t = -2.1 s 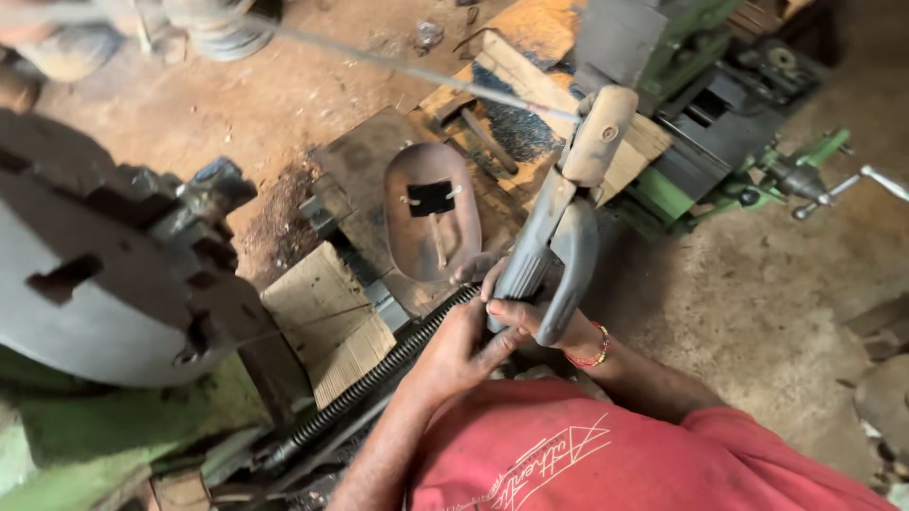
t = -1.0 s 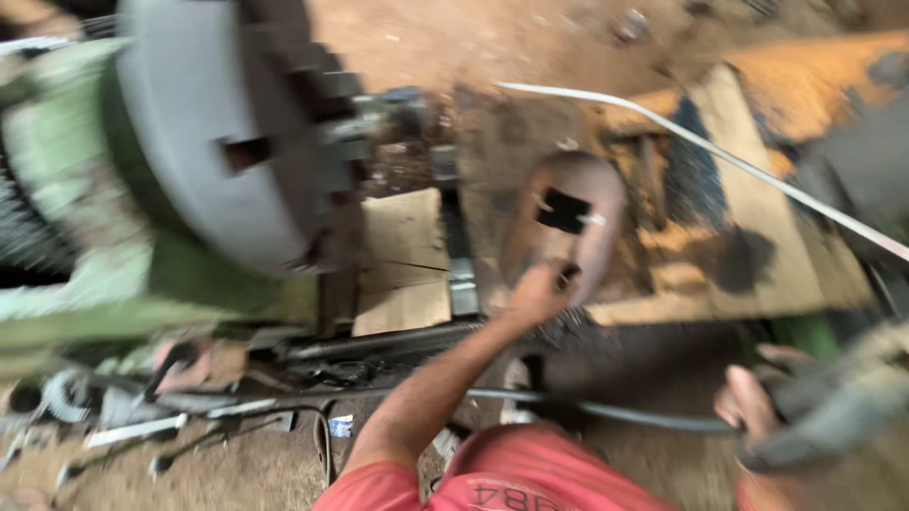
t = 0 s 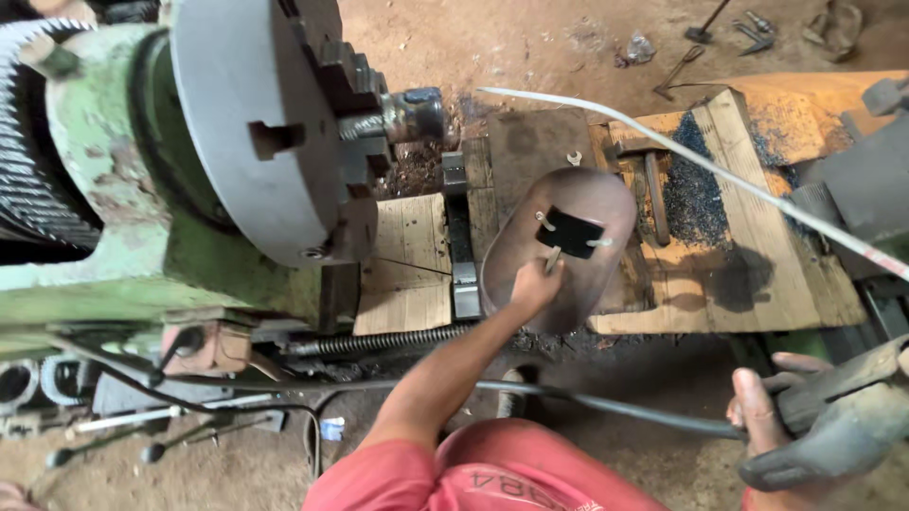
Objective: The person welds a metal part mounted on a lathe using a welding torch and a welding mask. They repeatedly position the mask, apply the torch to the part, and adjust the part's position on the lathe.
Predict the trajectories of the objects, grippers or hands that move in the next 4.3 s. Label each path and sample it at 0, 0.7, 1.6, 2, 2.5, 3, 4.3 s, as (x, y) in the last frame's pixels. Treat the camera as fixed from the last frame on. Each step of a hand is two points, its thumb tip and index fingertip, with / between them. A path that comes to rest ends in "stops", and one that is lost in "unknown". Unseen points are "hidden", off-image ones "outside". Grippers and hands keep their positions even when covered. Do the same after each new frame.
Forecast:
brown handheld welding mask: (562, 247) (366, 260) (196, 220) (336, 198) (442, 217) (266, 200) (434, 216)
welding electrode holder with rod: (845, 412) (764, 438) (749, 344) (751, 339) (753, 331) (777, 387) (754, 355)
left hand: (566, 257)/(552, 265) (364, 349)/(373, 343) (250, 314)/(289, 317) (348, 305)/(365, 290) (408, 323)/(406, 331) (307, 306)/(329, 302) (406, 325)/(397, 333)
right hand: (745, 382)/(775, 390) (664, 409)/(698, 407) (650, 369)/(677, 354) (650, 366)/(674, 358) (652, 362)/(675, 351) (675, 381)/(695, 376) (647, 376)/(675, 366)

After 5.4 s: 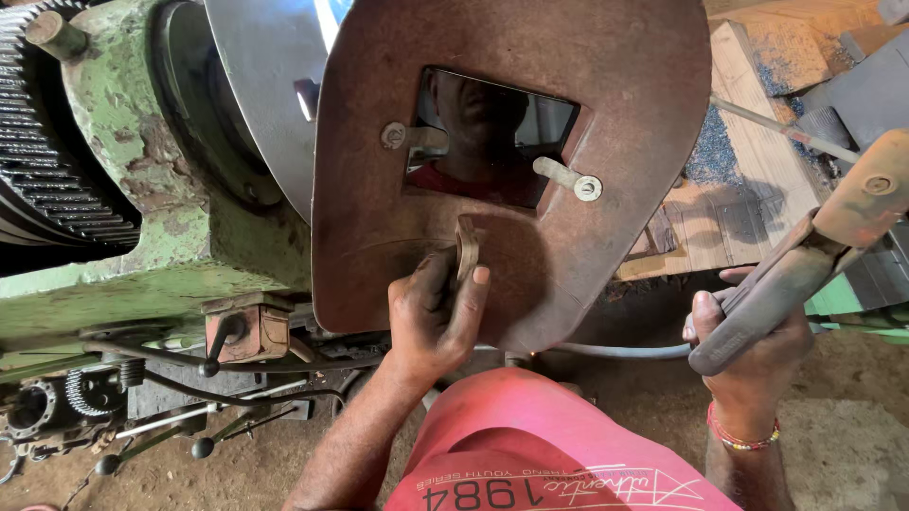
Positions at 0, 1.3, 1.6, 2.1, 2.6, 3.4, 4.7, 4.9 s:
brown handheld welding mask: (497, 159) (491, 163) (490, 165) (489, 168) stops
welding electrode holder with rod: (810, 255) (808, 244) (807, 245) (807, 245) (802, 243) (802, 239) (792, 234) (791, 234)
right hand: (702, 296)/(725, 283) (701, 287)/(725, 275) (700, 288)/(725, 275) (699, 287)/(723, 278) (695, 289)/(721, 279) (696, 288)/(722, 276) (691, 281)/(715, 266) (689, 282)/(715, 264)

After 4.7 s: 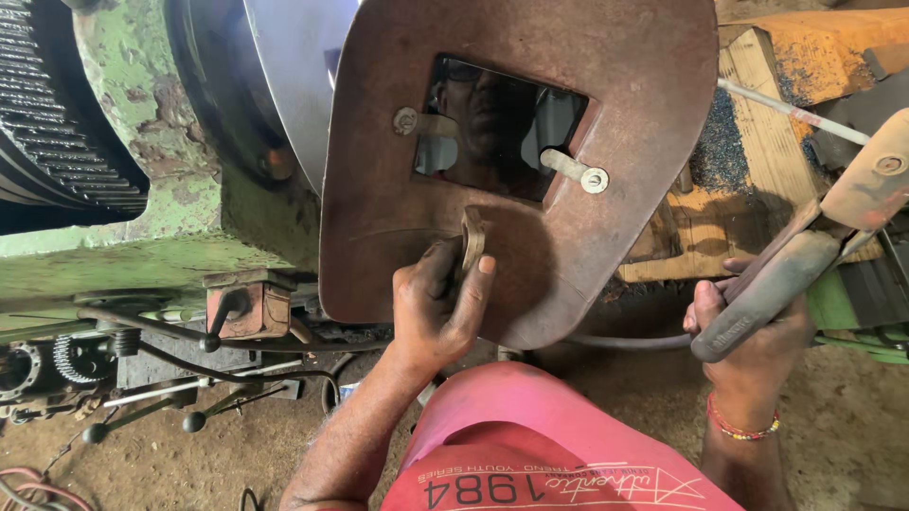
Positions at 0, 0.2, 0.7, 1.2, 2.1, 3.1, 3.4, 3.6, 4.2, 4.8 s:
brown handheld welding mask: (504, 156) (504, 156) (505, 159) (498, 158) (494, 158) (392, 142) (204, 143) (214, 145) (257, 139) (491, 151)
welding electrode holder with rod: (810, 238) (809, 238) (807, 238) (799, 233) (791, 232) (813, 257) (797, 250) (780, 238) (759, 226) (766, 215)
left hand: (485, 261)/(471, 274) (485, 260)/(474, 268) (484, 260)/(472, 273) (481, 260)/(466, 275) (476, 260)/(469, 262) (416, 250)/(418, 255) (295, 248)/(314, 229) (290, 250)/(316, 239) (327, 244)/(348, 249) (465, 264)/(456, 270)
right hand: (702, 280)/(727, 267) (701, 281)/(728, 265) (700, 282)/(725, 267) (696, 279)/(721, 265) (686, 278)/(716, 263) (694, 274)/(716, 265) (686, 281)/(710, 266) (679, 278)/(703, 262) (668, 273)/(697, 251) (678, 264)/(699, 256)

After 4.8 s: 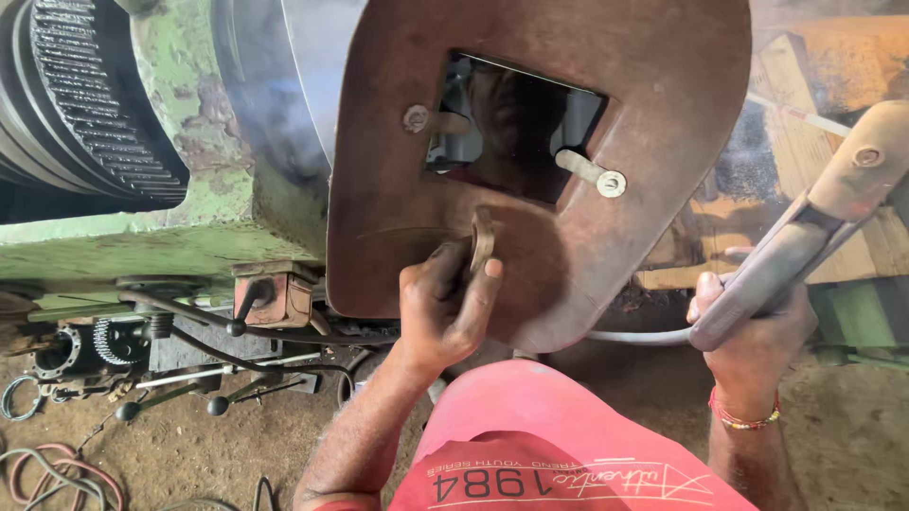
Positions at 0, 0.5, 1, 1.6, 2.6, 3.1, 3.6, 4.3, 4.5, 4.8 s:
brown handheld welding mask: (521, 153) (521, 151) (523, 151) (521, 151) (316, 131) (470, 143) (516, 157) stops
welding electrode holder with rod: (804, 227) (807, 224) (808, 223) (804, 223) (786, 247) (773, 235) (782, 229) (794, 228) stops
left hand: (490, 264)/(481, 269) (494, 262)/(483, 274) (495, 263)/(486, 270) (494, 262)/(487, 266) (375, 242)/(392, 248) (464, 253)/(469, 263) (493, 264)/(484, 288) (496, 264)/(488, 281) stops
right hand: (707, 274)/(730, 267) (707, 273)/(735, 257) (708, 271)/(733, 255) (706, 271)/(735, 253) (694, 282)/(730, 262) (689, 274)/(722, 255) (692, 275)/(721, 258) stops

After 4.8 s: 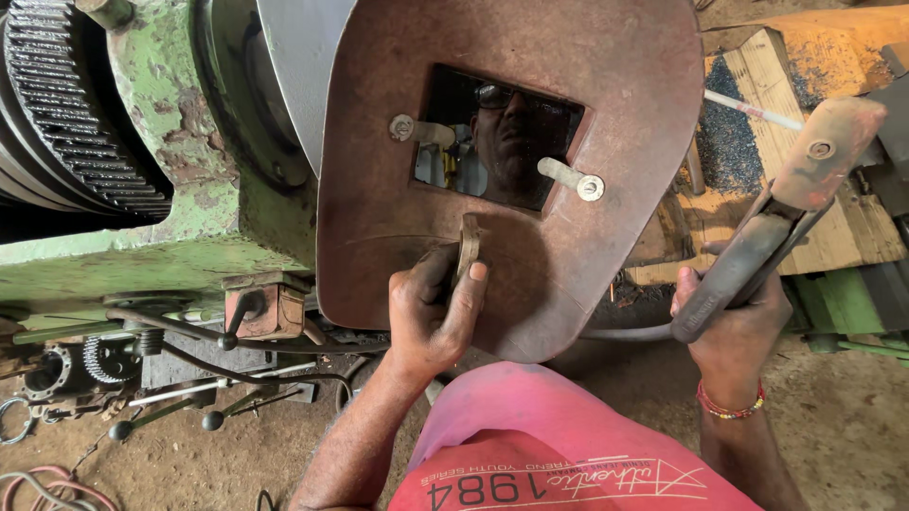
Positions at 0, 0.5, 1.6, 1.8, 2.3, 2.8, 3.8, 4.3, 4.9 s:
welding electrode holder with rod: (773, 220) (770, 215) (768, 214) (769, 211) (771, 212) (772, 213) (782, 209) stops

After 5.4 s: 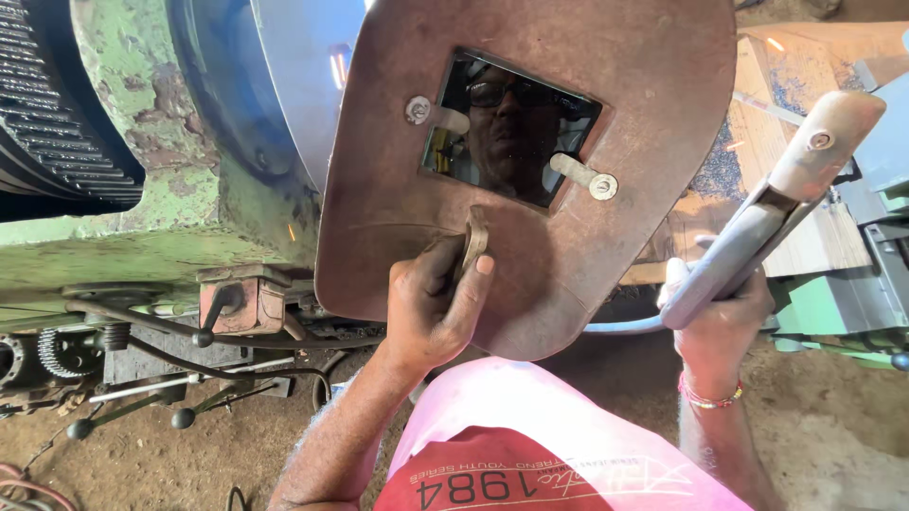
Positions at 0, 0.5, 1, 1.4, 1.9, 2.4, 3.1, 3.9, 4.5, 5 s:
brown handheld welding mask: (513, 153) (511, 156) (296, 116) (296, 121) (302, 114) (307, 111) (467, 139) (523, 170) stops
welding electrode holder with rod: (767, 210) (761, 209) (810, 238) (778, 236) (718, 230) (713, 220) (701, 214) (706, 210) (713, 208) (714, 207)
left hand: (486, 260)/(472, 278) (481, 260)/(469, 275) (359, 252)/(376, 244) (348, 250)/(363, 257) (354, 245)/(371, 249) (363, 241)/(382, 243) (453, 260)/(449, 278) (483, 282)/(475, 292) (487, 280)/(482, 281) (488, 279)/(481, 292)
right hand: (673, 261)/(700, 245) (670, 260)/(697, 241) (691, 274)/(697, 282) (670, 277)/(692, 281) (653, 269)/(688, 267) (646, 267)/(697, 257) (638, 265)/(687, 254) (640, 256)/(677, 257) (641, 255)/(685, 250) (649, 259)/(684, 254)

